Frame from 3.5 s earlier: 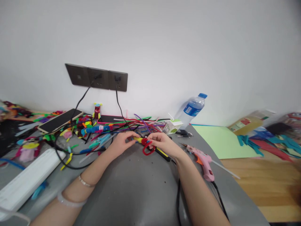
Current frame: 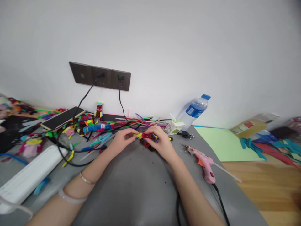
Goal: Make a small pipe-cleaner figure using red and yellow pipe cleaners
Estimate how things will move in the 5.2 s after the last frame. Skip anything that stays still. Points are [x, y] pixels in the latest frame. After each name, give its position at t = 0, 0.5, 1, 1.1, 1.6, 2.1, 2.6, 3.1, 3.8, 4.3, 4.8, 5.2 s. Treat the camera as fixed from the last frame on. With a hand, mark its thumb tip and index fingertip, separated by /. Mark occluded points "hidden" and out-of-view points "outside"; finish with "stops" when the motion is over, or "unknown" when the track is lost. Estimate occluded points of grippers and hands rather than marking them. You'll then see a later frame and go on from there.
red and yellow pipe-cleaner figure: [142, 136] [142, 135] [142, 135] [142, 135] [142, 136] [143, 136] [142, 136] [143, 138] [137, 132] [138, 141] [138, 143] [140, 150]
left hand: [137, 136]/[139, 135] [137, 136]/[139, 135] [137, 136]/[139, 135] [136, 137]/[139, 135] [136, 137]/[139, 136] [137, 137]/[140, 136] [137, 137]/[140, 135] [137, 138]/[140, 137] [133, 131]/[133, 129] [138, 141]/[138, 139] [140, 141]/[139, 139] [141, 149]/[142, 146]
right hand: [145, 137]/[145, 136] [145, 138]/[146, 132] [146, 137]/[146, 135] [146, 137]/[145, 135] [146, 138]/[145, 136] [146, 138]/[145, 135] [146, 137]/[146, 136] [146, 139]/[146, 138] [154, 130]/[153, 127] [158, 126]/[156, 125] [145, 144]/[142, 144] [142, 144]/[141, 145]

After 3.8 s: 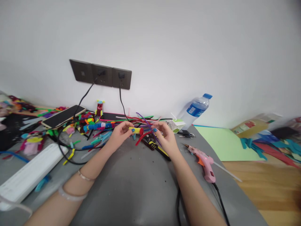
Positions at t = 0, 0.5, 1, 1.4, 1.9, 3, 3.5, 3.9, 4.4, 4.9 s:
red and yellow pipe-cleaner figure: [138, 131] [138, 140] [139, 141] [140, 149] [141, 152] stops
left hand: [134, 130]/[134, 127] [139, 140]/[139, 138] [140, 140]/[140, 138] [142, 148]/[142, 145] [142, 152]/[143, 150] [142, 152]/[142, 152] [142, 151]/[143, 152] [143, 151]/[142, 150] stops
right hand: [154, 128]/[154, 126] [159, 125]/[157, 124] [145, 142]/[143, 143] [142, 143]/[141, 144] [142, 143]/[142, 144] [143, 142]/[141, 142] stops

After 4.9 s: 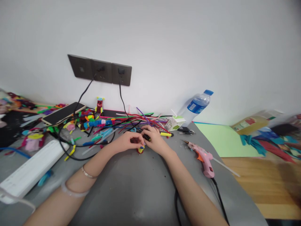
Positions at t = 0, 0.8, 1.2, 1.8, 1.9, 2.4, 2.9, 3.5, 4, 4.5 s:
red and yellow pipe-cleaner figure: [141, 148] [141, 147] [134, 131] [133, 129] [134, 127] [144, 149] [141, 142] [136, 131] [136, 135] [137, 138]
left hand: [143, 147]/[143, 145] [144, 145]/[144, 143] [135, 124]/[134, 125] [132, 124]/[133, 123] [132, 124]/[133, 122] [145, 151]/[147, 146] [143, 142]/[144, 138] [136, 127]/[135, 125] [138, 136]/[139, 134] [137, 138]/[142, 138]
right hand: [142, 139]/[141, 138] [142, 139]/[141, 138] [142, 139]/[141, 138] [142, 138]/[141, 138] [142, 138]/[141, 138] [144, 137]/[140, 136] [145, 136]/[140, 136] [144, 143]/[140, 143] [141, 147]/[146, 148] [139, 149]/[149, 147]

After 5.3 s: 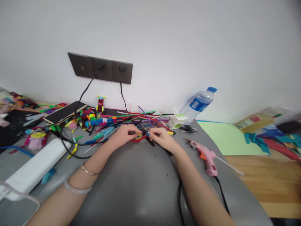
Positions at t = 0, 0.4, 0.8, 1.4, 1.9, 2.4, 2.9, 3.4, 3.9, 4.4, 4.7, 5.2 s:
left hand: [137, 135]/[142, 134] [135, 127]/[139, 135] [136, 126]/[141, 134] [137, 135]/[141, 133] [136, 135]/[141, 134] [136, 136]/[142, 134] [136, 138]/[142, 134] [137, 135]/[140, 134] [136, 134]/[139, 133] [136, 134]/[139, 134] [137, 135]/[141, 138] [139, 137]/[143, 139]
right hand: [147, 133]/[153, 141] [154, 124]/[159, 132] [158, 124]/[158, 133] [150, 128]/[153, 137] [154, 123]/[158, 132] [155, 123]/[158, 129] [157, 121]/[159, 127] [155, 122]/[158, 127] [154, 124]/[157, 127] [153, 126]/[156, 127] stops

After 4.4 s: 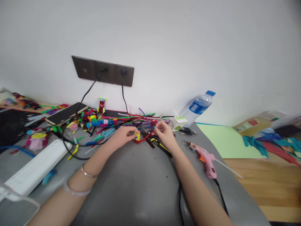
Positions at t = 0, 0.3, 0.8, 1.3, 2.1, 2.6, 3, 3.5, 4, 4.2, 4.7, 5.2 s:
red and yellow pipe-cleaner figure: [137, 136] [139, 139] [140, 140] [138, 137] [141, 135] [140, 131] [136, 129] [133, 123] [133, 120] [135, 121] [133, 120] [136, 123]
left hand: [136, 136]/[139, 135] [138, 137]/[141, 139] [139, 139]/[143, 141] [138, 136]/[141, 136] [141, 130]/[142, 129] [138, 128]/[141, 126] [133, 127]/[135, 124] [128, 124]/[129, 120] [131, 122]/[129, 118] [132, 123]/[131, 118] [132, 121]/[128, 119] [135, 127]/[132, 123]
right hand: [153, 128]/[157, 129] [153, 128]/[156, 129] [153, 128]/[156, 129] [154, 126]/[158, 128] [158, 123]/[161, 124] [159, 123]/[160, 122] [155, 126]/[154, 125] [154, 128]/[153, 132] [148, 136]/[152, 141] [149, 135]/[153, 140] [147, 139]/[152, 144] [145, 144]/[151, 148]

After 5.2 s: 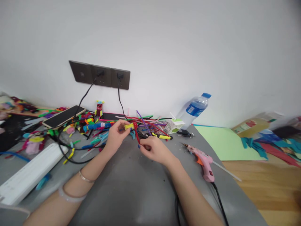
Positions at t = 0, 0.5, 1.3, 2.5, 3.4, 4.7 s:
red and yellow pipe-cleaner figure: [132, 126] [138, 134] [142, 136] [144, 143] [138, 130] [141, 132]
left hand: [131, 130]/[128, 126] [135, 136]/[136, 134] [139, 137]/[137, 134] [141, 145]/[142, 140] [137, 133]/[134, 130] [138, 135]/[138, 130]
right hand: [142, 147]/[147, 152] [146, 137]/[149, 144] [145, 135]/[148, 143] [143, 136]/[147, 141] [141, 132]/[140, 134] [144, 130]/[142, 131]

